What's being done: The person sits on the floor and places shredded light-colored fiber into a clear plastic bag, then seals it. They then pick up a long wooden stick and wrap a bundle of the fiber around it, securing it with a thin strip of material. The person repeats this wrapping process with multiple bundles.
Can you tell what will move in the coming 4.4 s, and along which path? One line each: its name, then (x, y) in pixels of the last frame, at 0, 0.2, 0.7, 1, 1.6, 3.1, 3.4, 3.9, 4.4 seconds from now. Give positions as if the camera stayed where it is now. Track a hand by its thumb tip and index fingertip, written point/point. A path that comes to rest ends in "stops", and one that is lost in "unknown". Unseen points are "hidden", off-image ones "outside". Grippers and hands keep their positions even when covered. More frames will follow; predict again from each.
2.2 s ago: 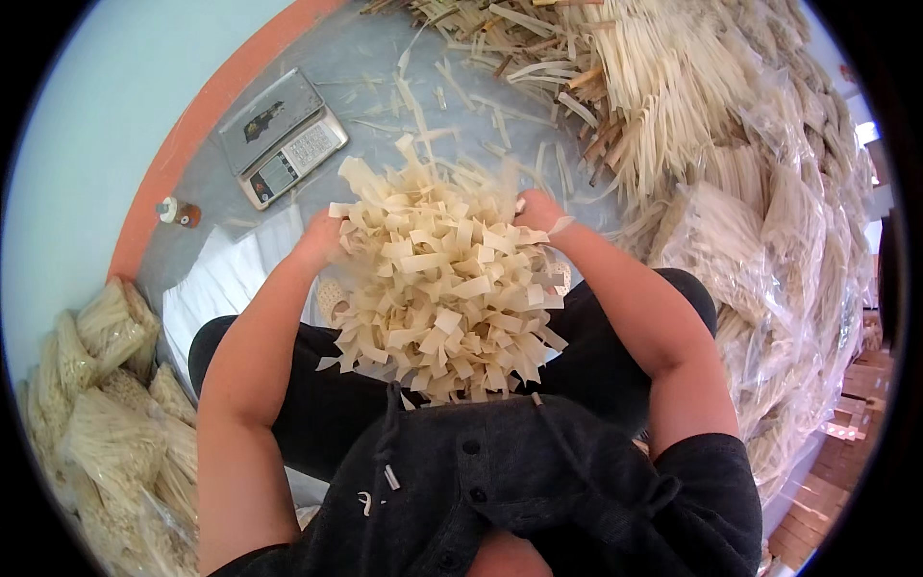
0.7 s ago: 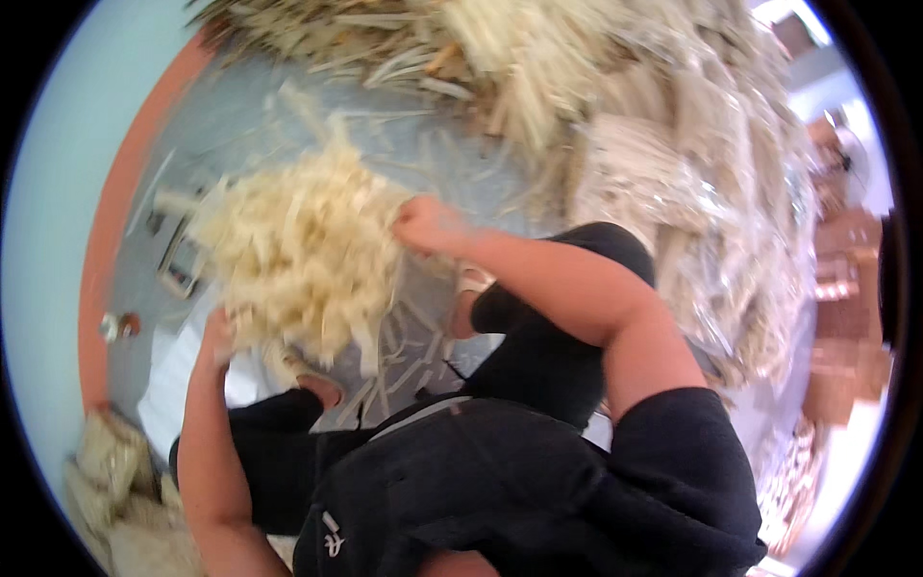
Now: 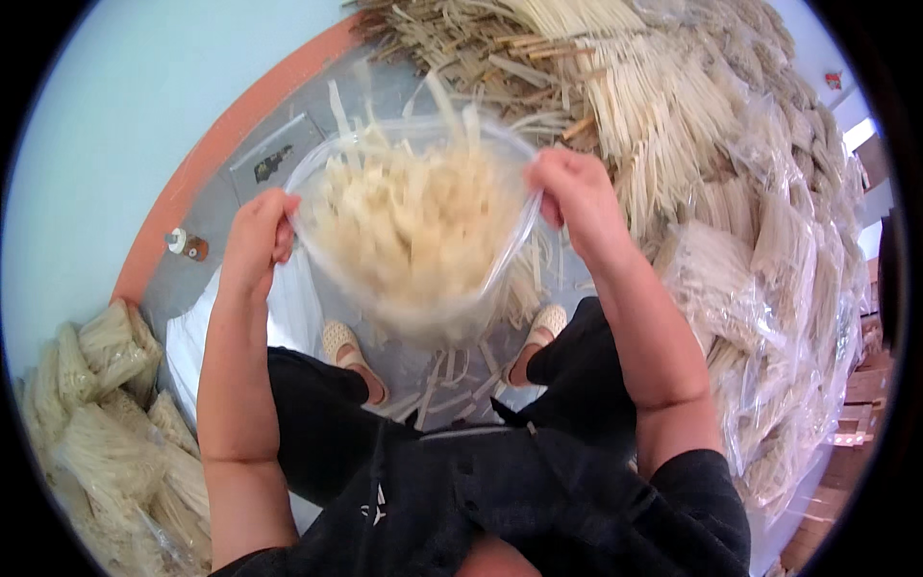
clear zip bag of pale fiber strips: (414, 228) (377, 224) (402, 248) (467, 242) (462, 248) (417, 296) (422, 275) (453, 278) (473, 301)
left hand: (289, 197)/(286, 219) (217, 195)/(220, 221) (283, 227)/(271, 238) (387, 171)/(384, 183) (293, 84)/(315, 87) (291, 309)/(306, 339) (297, 268)/(296, 295) (332, 275)/(318, 313) (390, 305)/(374, 336)
right hand: (533, 165)/(537, 193) (509, 182)/(518, 213) (507, 222)/(522, 240) (583, 172)/(579, 183) (719, 230)/(712, 286) (534, 165)/(562, 199) (546, 200)/(559, 229) (586, 200)/(595, 234) (499, 274)/(500, 252)

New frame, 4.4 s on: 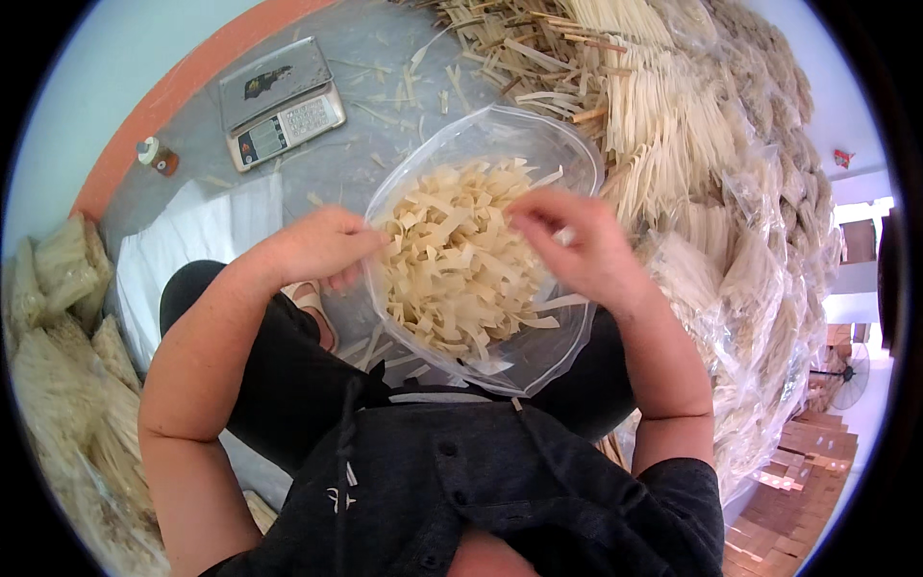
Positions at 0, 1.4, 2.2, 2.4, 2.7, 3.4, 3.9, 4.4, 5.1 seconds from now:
left hand: (389, 239)/(362, 270) (399, 240)/(368, 264) (407, 241)/(379, 261) (403, 242)/(373, 263) (400, 240)/(370, 264) stops
right hand: (518, 230)/(520, 209) (570, 190)/(551, 177) (545, 241)/(549, 240) (500, 227)/(497, 223) (483, 228)/(480, 222) (480, 271)/(476, 259) (460, 266)/(460, 249) (452, 248)/(461, 246) (557, 350)/(550, 318)

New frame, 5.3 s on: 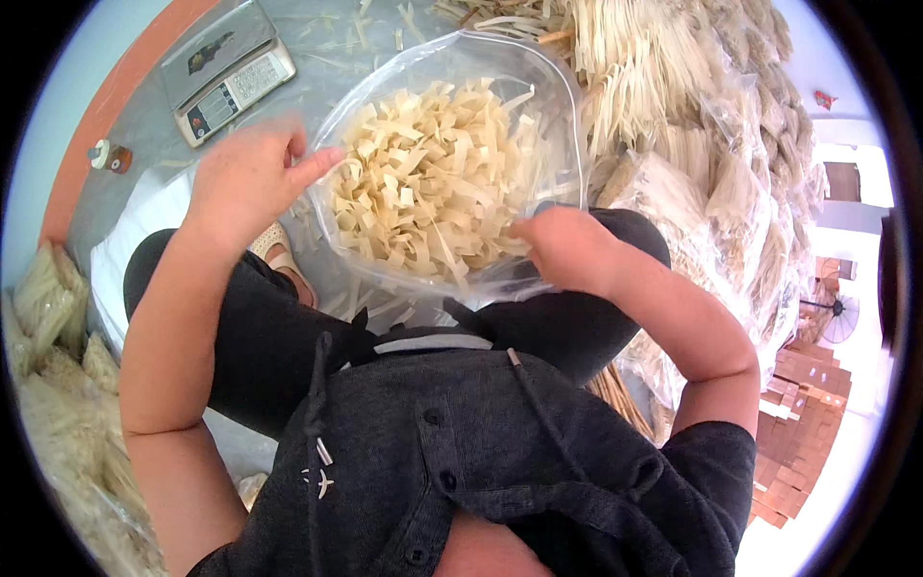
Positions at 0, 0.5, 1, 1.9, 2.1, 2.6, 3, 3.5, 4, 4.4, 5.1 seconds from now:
clear zip bag of pale fiber strips: (447, 173) (448, 163) (455, 166) (444, 203) (445, 207) (442, 193) (457, 198) (448, 202) (446, 188) (446, 191) (444, 181)
left hand: (339, 165)/(304, 164) (458, 325)/(474, 312) (462, 320)/(476, 307) (421, 142)/(407, 166) (396, 130)/(403, 156) (410, 243)/(375, 262) (434, 209)/(430, 239) (424, 330)/(451, 308) (443, 313)/(467, 300) (436, 304)/(454, 290) (445, 293)/(456, 279)
right hand: (546, 257)/(530, 246) (498, 248)/(497, 241) (533, 194)/(541, 193) (465, 145)/(478, 160) (466, 147)/(479, 178) (479, 333)/(506, 332) (492, 358)/(507, 360) (470, 372)/(497, 340) (484, 353)/(492, 348) (479, 356)/(483, 351) (477, 339)/(485, 337)

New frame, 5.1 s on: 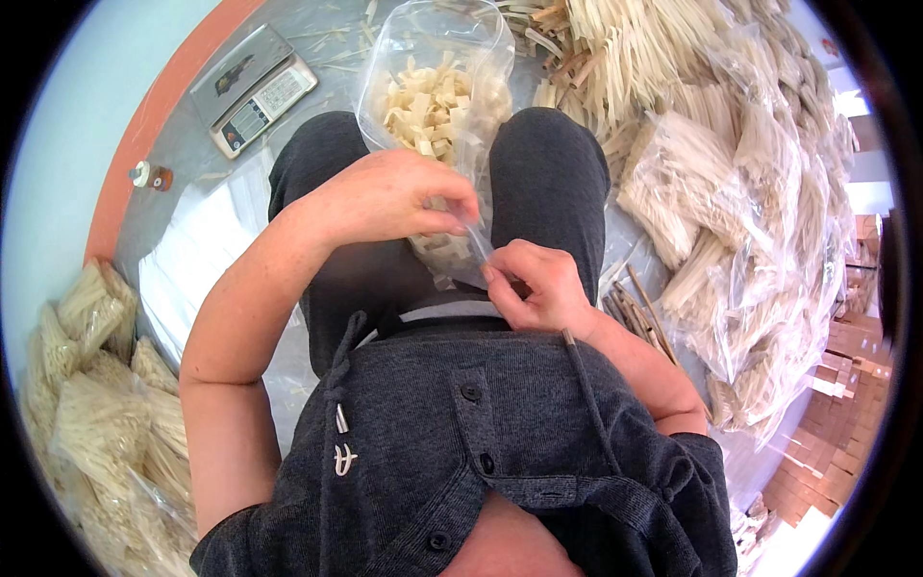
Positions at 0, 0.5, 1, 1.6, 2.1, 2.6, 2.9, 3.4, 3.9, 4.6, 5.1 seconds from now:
left hand: (453, 227)/(463, 214) (449, 214)/(457, 200) (449, 211)/(459, 201) (449, 204)/(458, 197) (462, 281)/(440, 278) (490, 295)/(483, 280) (497, 302)/(490, 291) (504, 310)/(486, 297) (495, 314)/(489, 303) (492, 315)/(488, 303) (503, 314)/(485, 303)
right hand: (493, 276)/(501, 273) (495, 262)/(501, 260) (485, 247)/(493, 246) (503, 269)/(509, 269) (480, 221)/(501, 230) (482, 236)/(498, 239) (493, 215)/(505, 221) (477, 147)/(483, 150) (468, 37)/(474, 35) (452, 38)/(489, 47) (460, 114)/(469, 120)

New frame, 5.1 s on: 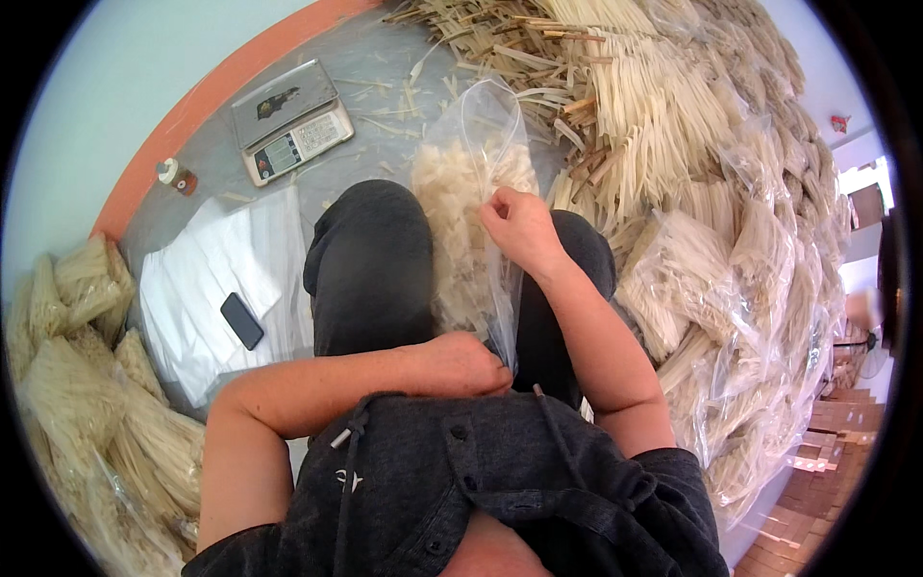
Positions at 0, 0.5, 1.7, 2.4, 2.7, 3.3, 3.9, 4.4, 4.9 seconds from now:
left hand: (500, 395)/(485, 383) (516, 264)/(478, 261) (514, 261)/(497, 264) (518, 267)/(505, 266) stops
right hand: (490, 208)/(496, 213) (503, 197)/(507, 202) (508, 117)/(524, 133) (501, 91)/(510, 100) (488, 77)/(502, 86) (495, 151)/(512, 159) (499, 114)/(505, 120) (496, 95)/(501, 100) (492, 83)/(497, 88)

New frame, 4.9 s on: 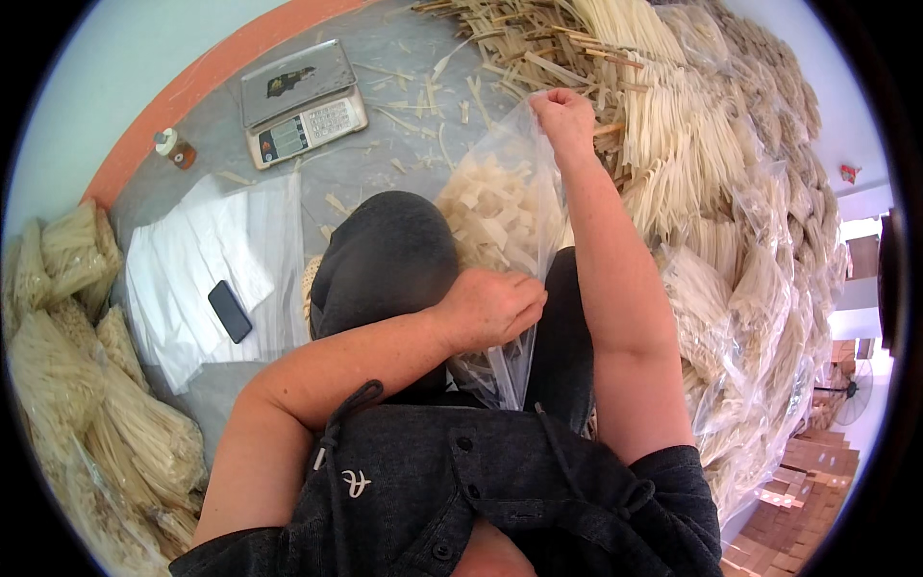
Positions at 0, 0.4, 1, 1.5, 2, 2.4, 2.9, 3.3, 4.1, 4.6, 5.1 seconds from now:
clear zip bag of pale fiber strips: (502, 234) (501, 235) (500, 237) (494, 239) (501, 235) (514, 243) (508, 249) (501, 247) (501, 243) (499, 246) (505, 275)
right hand: (533, 99)/(536, 104) (538, 120)/(546, 134) (535, 161)/(538, 169) (526, 144)/(533, 144) (530, 187)/(548, 203) (521, 237)/(528, 240) (510, 236)/(517, 238) (507, 240)/(514, 237) (508, 236)/(516, 237) (511, 236)/(519, 234) (479, 392)/(500, 388)

